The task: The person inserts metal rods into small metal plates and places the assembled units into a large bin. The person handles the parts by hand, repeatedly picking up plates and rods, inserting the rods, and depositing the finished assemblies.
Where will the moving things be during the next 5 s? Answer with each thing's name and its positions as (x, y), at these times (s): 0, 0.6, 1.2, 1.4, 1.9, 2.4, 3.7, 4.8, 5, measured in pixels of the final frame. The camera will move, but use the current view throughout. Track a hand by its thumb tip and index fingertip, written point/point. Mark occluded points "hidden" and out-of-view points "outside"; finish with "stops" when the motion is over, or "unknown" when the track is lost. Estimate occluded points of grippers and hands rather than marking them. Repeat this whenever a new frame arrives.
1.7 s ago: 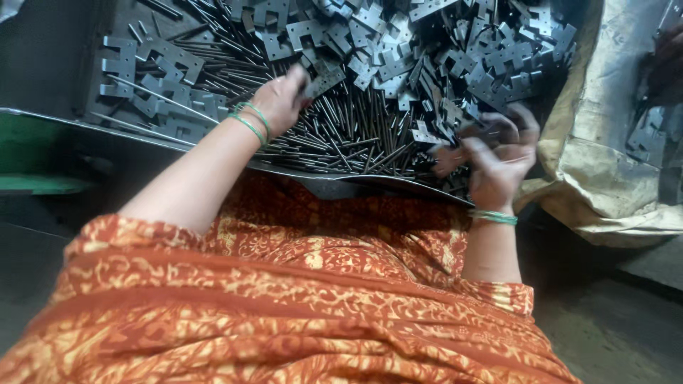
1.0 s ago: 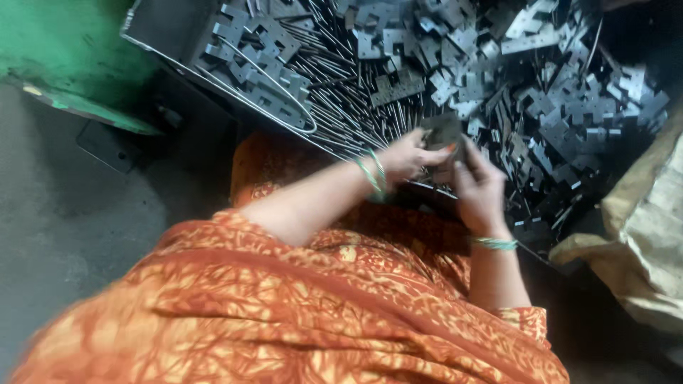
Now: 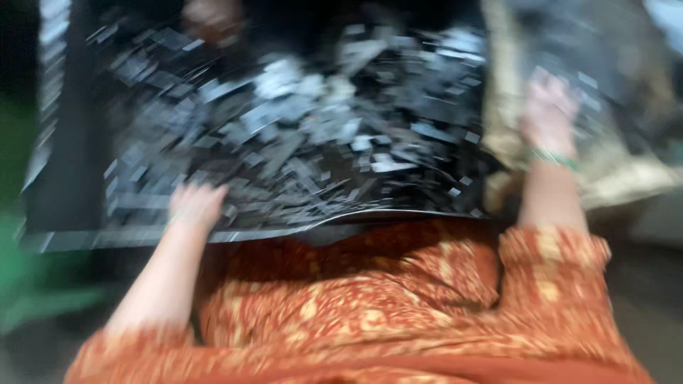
U-shaped metal wire tool: (149, 201) (189, 171) (249, 128) (253, 137) (260, 156) (265, 170) (197, 144) hidden hidden
stack of notched hinge plates: (464, 127) (536, 91) (536, 91) (536, 91) (536, 91) (536, 91) (536, 91) hidden hidden
left hand: (215, 200)/(223, 190) (286, 184)/(286, 175) (217, 182)/(215, 155) (103, 159)/(79, 134) (88, 173)/(60, 154) (114, 174)/(82, 163) (285, 165)/(243, 118) (186, 197)/(143, 186) (199, 195)/(165, 180)
right hand: (533, 103)/(540, 67) (306, 178)/(289, 197) (300, 145)/(285, 106) (231, 138)/(206, 95) (158, 158)/(129, 133) (324, 172)/(293, 138) (256, 145)/(220, 122) (279, 223)/(244, 193) (319, 213)/(291, 182)

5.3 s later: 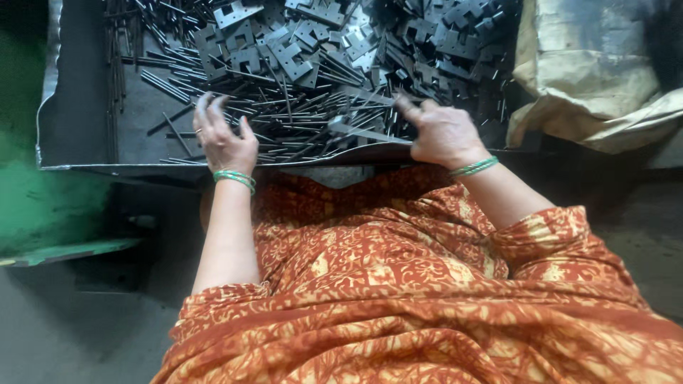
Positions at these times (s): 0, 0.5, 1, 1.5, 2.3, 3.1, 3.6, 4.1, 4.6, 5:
U-shaped metal wire tool: (368, 117) (470, 33) outside outside (461, 101) (160, 113) (131, 160) stops
stack of notched hinge plates: hidden hidden hidden hidden hidden hidden hidden hidden (386, 106) (431, 98)
left hand: (245, 119)/(227, 98) (262, 118)/(260, 111) (260, 101)/(261, 98) (264, 106)/(266, 98) (257, 126)/(252, 124) (315, 119)/(316, 107) (312, 133)/(305, 111) (300, 114)/(280, 92) (295, 88)/(287, 83) (280, 89)/(283, 92)
right hand: (424, 141)/(401, 97) (446, 76)/(474, 62) outside (491, 23)/(500, 20) (457, 152)/(479, 111) (225, 159)/(196, 91) (290, 91)/(289, 60) (397, 107)/(401, 88) (381, 111)/(379, 101) (453, 79)/(425, 76)

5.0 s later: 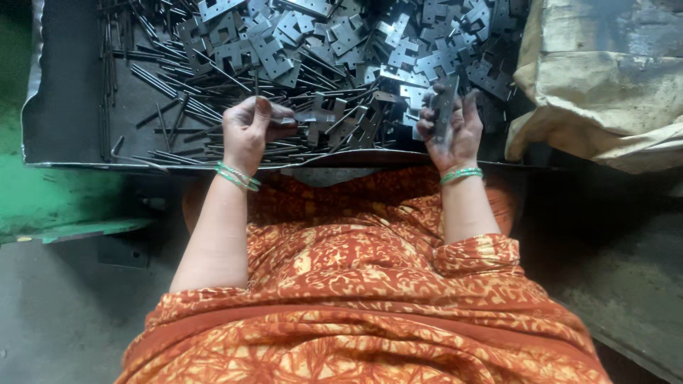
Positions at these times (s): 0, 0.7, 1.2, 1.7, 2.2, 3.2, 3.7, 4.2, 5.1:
stack of notched hinge plates: (445, 110) (431, 103) (440, 75) (508, 50) (631, 42) hidden hidden hidden hidden
notched hinge plate: hidden (370, 76) (326, 83) hidden hidden hidden hidden hidden hidden
stack of notched hinge plates: hidden hidden hidden hidden hidden (487, 98) (405, 94) (638, 41) (650, 40)
left hand: (277, 95)/(281, 97) (353, 89)/(358, 78) (327, 60)/(339, 58) (392, 111)/(380, 75) (361, 130)/(360, 109) (336, 47)/(340, 48) (376, 72)/(392, 84) (365, 122)/(349, 107) (334, 145)/(336, 123)
right hand: (471, 91)/(440, 85) (420, 104)/(422, 93) (429, 93)/(445, 53) (533, 58)/(544, 41) (473, 81)/(468, 67) (503, 78)/(478, 64) (407, 114)/(405, 77) (609, 61)/(602, 35) (455, 93)/(453, 95)

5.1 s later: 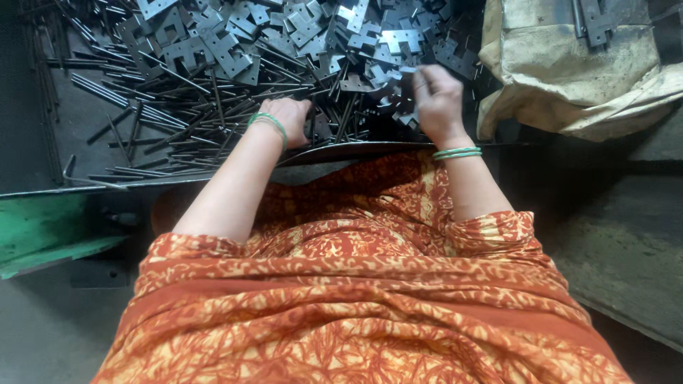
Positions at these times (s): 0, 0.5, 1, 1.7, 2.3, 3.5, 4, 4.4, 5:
stack of notched hinge plates: (406, 87) (391, 75) (383, 86) (396, 65) hidden outside outside hidden hidden
notched hinge plate: hidden hidden (297, 42) (302, 80) hidden hidden hidden hidden hidden
stack of notched hinge plates: hidden hidden hidden hidden hidden (193, 28) (117, 86) (276, 86) (464, 33)
left hand: (305, 139)/(305, 116) (284, 64)/(282, 54) (308, 47)/(298, 39) (295, 56)/(310, 45) (315, 114)/(316, 81) (220, 49)/(216, 19) (158, 74)/(154, 52) (262, 53)/(288, 60) (306, 127)/(289, 92)
right hand: (420, 73)/(418, 76) (389, 82)/(397, 45) (383, 102)/(381, 68) (381, 87)/(383, 38) outside (429, 38)/(442, 15) (299, 59)/(287, 47) (305, 103)/(298, 85) (571, 8)/outside

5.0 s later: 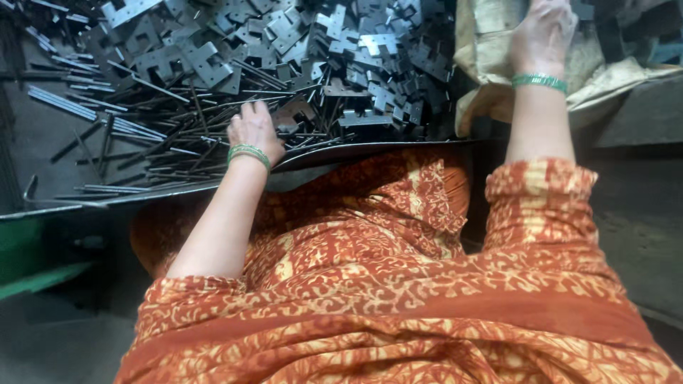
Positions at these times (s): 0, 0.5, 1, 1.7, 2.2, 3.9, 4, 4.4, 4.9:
stack of notched hinge plates: (428, 59) (556, 17) (556, 17) (556, 17) hidden hidden hidden hidden hidden
stack of notched hinge plates: hidden hidden (371, 81) (276, 156) (318, 112) hidden hidden (551, 15) (551, 15)
rusty notched hinge plate: hidden hidden hidden hidden hidden (276, 119) (291, 122) (75, 64) (235, 51)
rusty notched hinge plate: hidden hidden hidden hidden hidden (340, 100) (340, 100) (340, 100) (357, 106)
left hand: (281, 143)/(261, 109) (213, 105)/(213, 95) (270, 119)/(263, 107) (270, 120)/(299, 117) (268, 142)/(273, 125) (286, 133)/(284, 126) (280, 122)/(281, 115) (3, 88)/(1, 51) (244, 64)/(228, 48)
right hand: (532, 22)/(531, 12) (383, 95)/(384, 81) (403, 86)/(412, 71) (311, 140)/(299, 104) (347, 109)/(335, 81) unknown

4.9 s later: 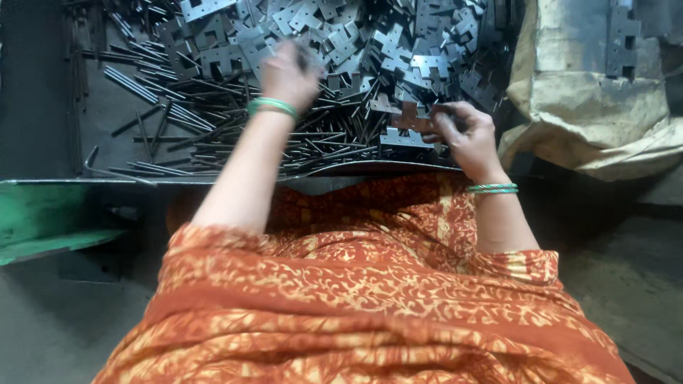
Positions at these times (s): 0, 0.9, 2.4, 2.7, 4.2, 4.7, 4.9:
rusty notched hinge plate: (304, 55) (413, 72) hidden hidden hidden hidden hidden
rusty notched hinge plate: (411, 117) (420, 86) hidden hidden hidden hidden hidden
stack of notched hinge plates: hidden hidden (399, 81) (472, 94) (611, 73) (640, 64) hidden
shiny notched hinge plate: (406, 138) (406, 138) (406, 138) (406, 138) (406, 138) (419, 124) (425, 117)
left hand: (310, 67)/(297, 52) (384, 89)/(385, 76) (332, 82)/(340, 71) (349, 108)/(349, 105) (256, 88)/(259, 66) (338, 87)/(328, 74) (327, 106)/(333, 101)
right hand: (438, 120)/(435, 113) (432, 92)/(432, 63) (414, 90)/(400, 78) (474, 77)/(471, 73) (585, 73)/(592, 53) (426, 127)/(416, 120) (446, 116)/(437, 119)

